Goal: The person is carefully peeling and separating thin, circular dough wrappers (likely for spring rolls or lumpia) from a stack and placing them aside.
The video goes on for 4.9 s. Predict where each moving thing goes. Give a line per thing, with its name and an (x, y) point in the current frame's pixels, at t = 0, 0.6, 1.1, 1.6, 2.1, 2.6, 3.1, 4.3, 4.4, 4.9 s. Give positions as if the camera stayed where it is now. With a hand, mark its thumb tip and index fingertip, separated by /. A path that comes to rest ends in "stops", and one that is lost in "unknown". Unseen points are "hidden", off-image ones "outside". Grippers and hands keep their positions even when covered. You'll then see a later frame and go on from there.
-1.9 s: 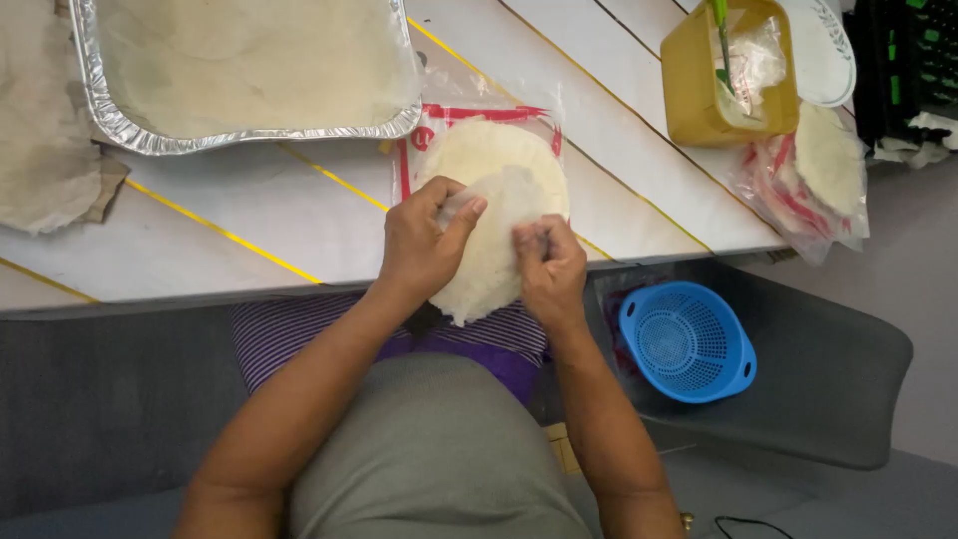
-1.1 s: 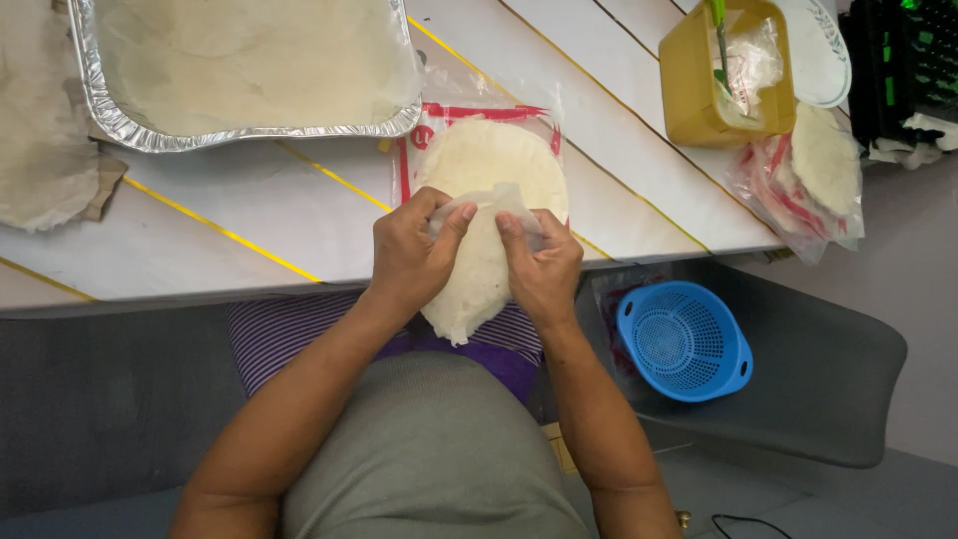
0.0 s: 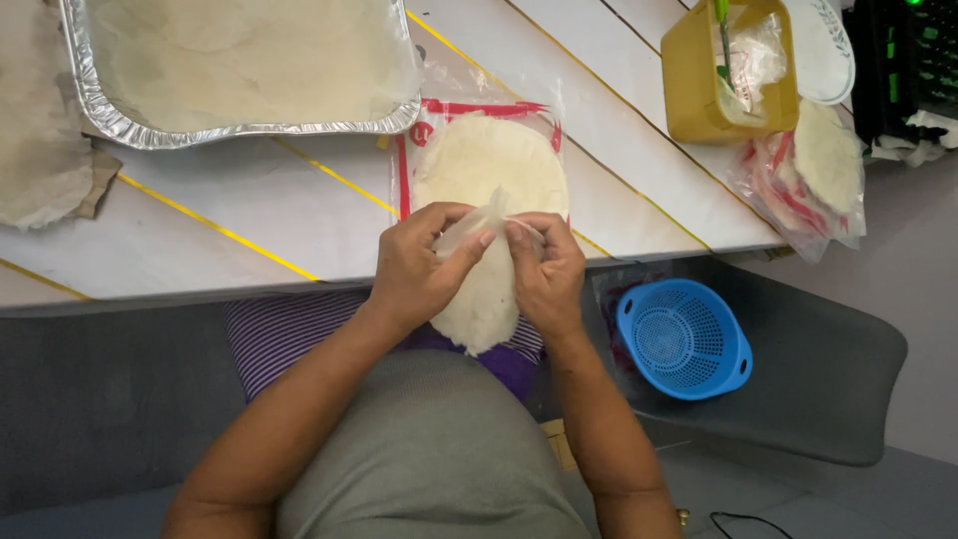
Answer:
left hand: (490, 227)/(481, 217) (470, 229)/(462, 230) (465, 228)/(455, 227) (472, 230)/(469, 228) (467, 231)/(459, 232) (468, 229)/(464, 219) (467, 229)/(468, 217) (469, 224)/(467, 216) (474, 226)/(472, 212) (470, 228)/(470, 223)
right hand: (513, 223)/(512, 220) (476, 233)/(487, 224) (487, 229)/(491, 227) (478, 230)/(486, 211) (486, 231)/(488, 227) (481, 231)/(486, 225) (478, 225)/(477, 214) (485, 227)/(482, 222) (483, 228)/(481, 223) (479, 233)/(477, 231)

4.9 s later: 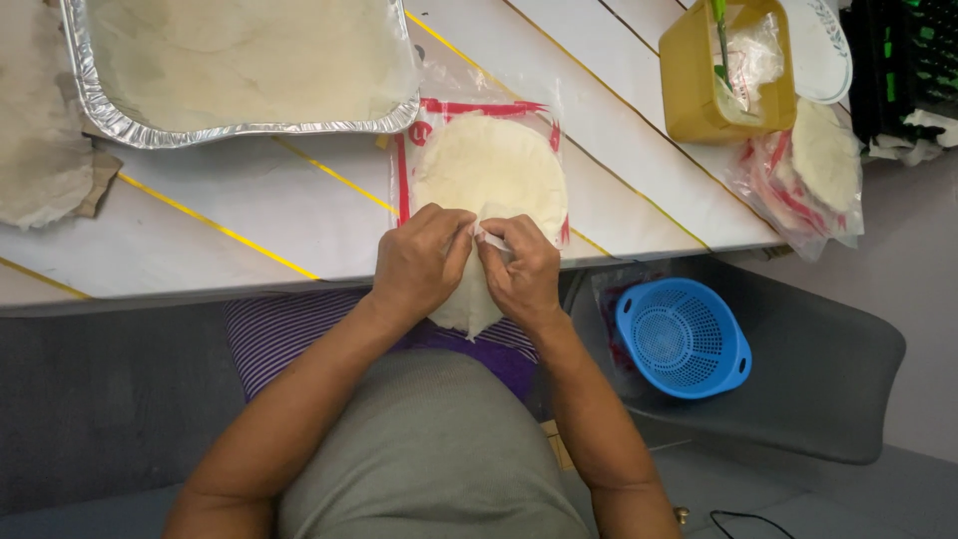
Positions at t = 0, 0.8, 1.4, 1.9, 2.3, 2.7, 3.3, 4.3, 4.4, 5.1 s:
thin round dough wrapper: (473, 277) (476, 278) (477, 272) (478, 266) (476, 269) (474, 269) (476, 269) (484, 251) stops
left hand: (469, 227)/(469, 222) (475, 225)/(475, 220) (470, 218)/(468, 220) (479, 230)/(463, 199) (472, 226)/(463, 227) (464, 226)/(461, 225) (469, 220)/(463, 227) (455, 203)/(454, 215) (457, 206)/(456, 216) (469, 205)/(458, 215)
right hand: (477, 232)/(476, 229) (475, 230)/(473, 231) (491, 228)/(485, 228) (501, 225)/(493, 229) (484, 222)/(488, 232) (495, 224)/(493, 223) (480, 215)/(483, 214) (521, 205)/(516, 211) (519, 206)/(514, 212) (495, 204)/(502, 220)

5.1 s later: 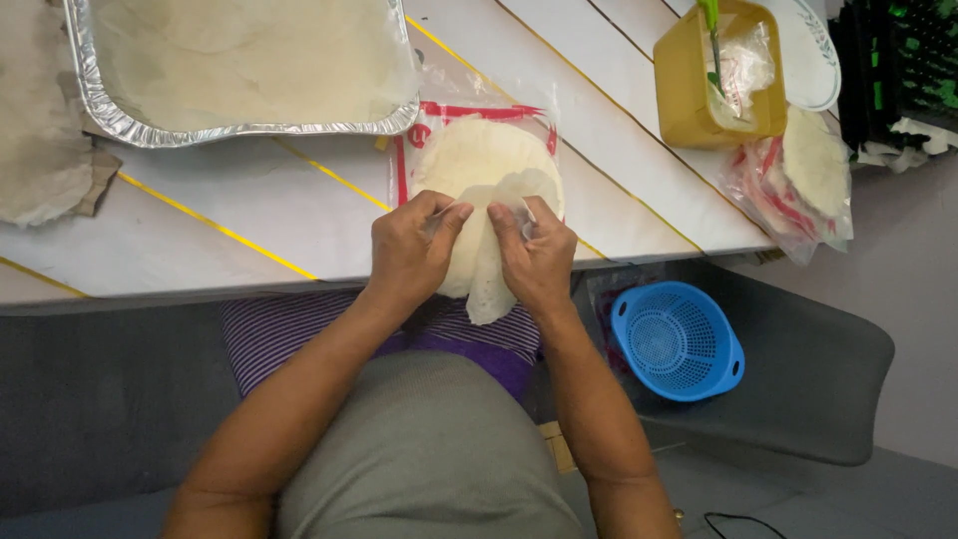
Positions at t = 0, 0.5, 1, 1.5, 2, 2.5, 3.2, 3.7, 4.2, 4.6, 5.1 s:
left hand: (468, 207)/(457, 217) (459, 209)/(446, 219) (472, 208)/(467, 205) (468, 210)/(465, 210) (475, 216)/(458, 201) (466, 195)/(457, 201) (475, 199)/(468, 194) (470, 195)/(465, 202) (461, 189)/(459, 198) (464, 181)/(459, 189) (471, 196)/(457, 204)
right hand: (493, 206)/(501, 222) (496, 207)/(495, 219) (483, 213)/(487, 220) (491, 214)/(487, 219) (500, 210)/(495, 219) (503, 198)/(500, 215) (489, 204)/(488, 220) (493, 198)/(491, 209) (514, 197)/(508, 212) (501, 202)/(508, 208) (512, 196)/(517, 213)

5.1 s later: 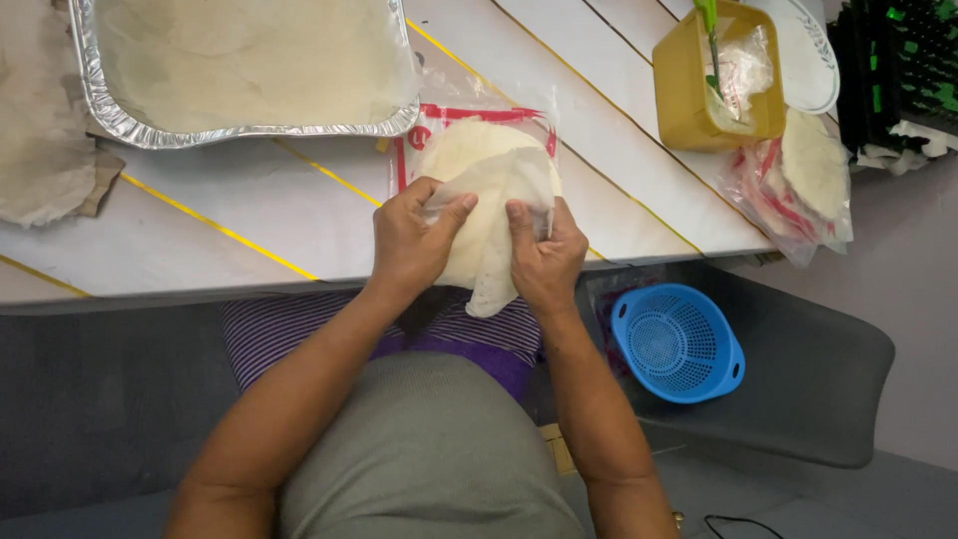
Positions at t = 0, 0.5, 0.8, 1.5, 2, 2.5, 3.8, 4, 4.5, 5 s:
thin round dough wrapper: (485, 229) (486, 231) (483, 237) (476, 243) (471, 246) (483, 253) stops
left hand: (470, 197)/(456, 205) (464, 190)/(448, 202) (458, 194)/(441, 203) (449, 194)/(431, 201) (469, 202)/(455, 180) (485, 197)/(480, 194) (484, 204)/(475, 192) (482, 204)/(475, 199) (474, 200)/(470, 200) (472, 205)/(467, 199)
right hand: (511, 197)/(517, 214) (521, 194)/(526, 214) (520, 197)/(525, 213) (514, 199)/(521, 214) (500, 217)/(509, 233) (496, 223)/(519, 204) (492, 219)/(499, 224) (495, 222)/(500, 226) (500, 212)/(503, 220) (491, 212)/(500, 217)

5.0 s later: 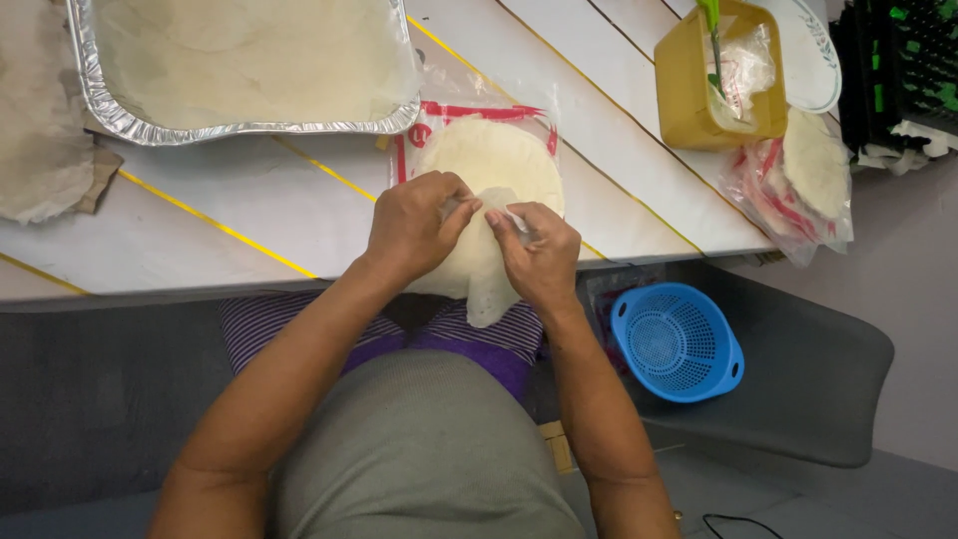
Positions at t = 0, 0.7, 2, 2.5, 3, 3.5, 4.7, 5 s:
left hand: (472, 204)/(468, 197) (475, 202)/(471, 201) (475, 209)/(470, 204) (472, 209)/(472, 201) (472, 201)/(469, 204) (482, 221)/(468, 196) (476, 193)/(474, 209) (470, 190)/(464, 208)
right hand: (491, 211)/(500, 216) (488, 211)/(492, 213) (482, 219)/(485, 224) (483, 216)/(487, 221) (490, 218)/(492, 220) (501, 214)/(499, 218) (496, 215)/(502, 213) (487, 213)/(490, 192)

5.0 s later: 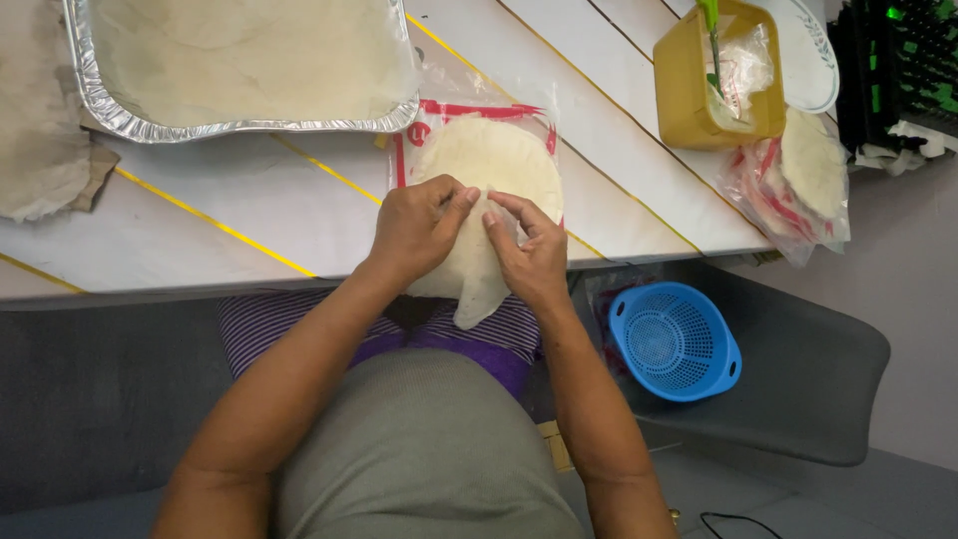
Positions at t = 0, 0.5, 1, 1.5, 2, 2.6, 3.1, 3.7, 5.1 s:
thin round dough wrapper: (474, 259) (474, 259) (478, 257) (476, 247) (480, 249) (480, 250) (485, 232) (493, 229) (480, 230)
left hand: (470, 189)/(464, 207) (474, 198)/(472, 204) (467, 192)/(462, 202) (477, 200)/(460, 201) (463, 189)/(453, 199) (460, 191)/(455, 197) (475, 188)/(456, 178) (469, 182)/(458, 192) (466, 203)/(443, 167)
right hand: (486, 212)/(490, 191) (483, 213)/(482, 205) (501, 211)/(501, 208) (493, 217)/(503, 213) (502, 217)/(508, 228) (515, 217)/(522, 224) (519, 219)/(527, 223) (543, 206)/(546, 216) (510, 223)/(528, 206)

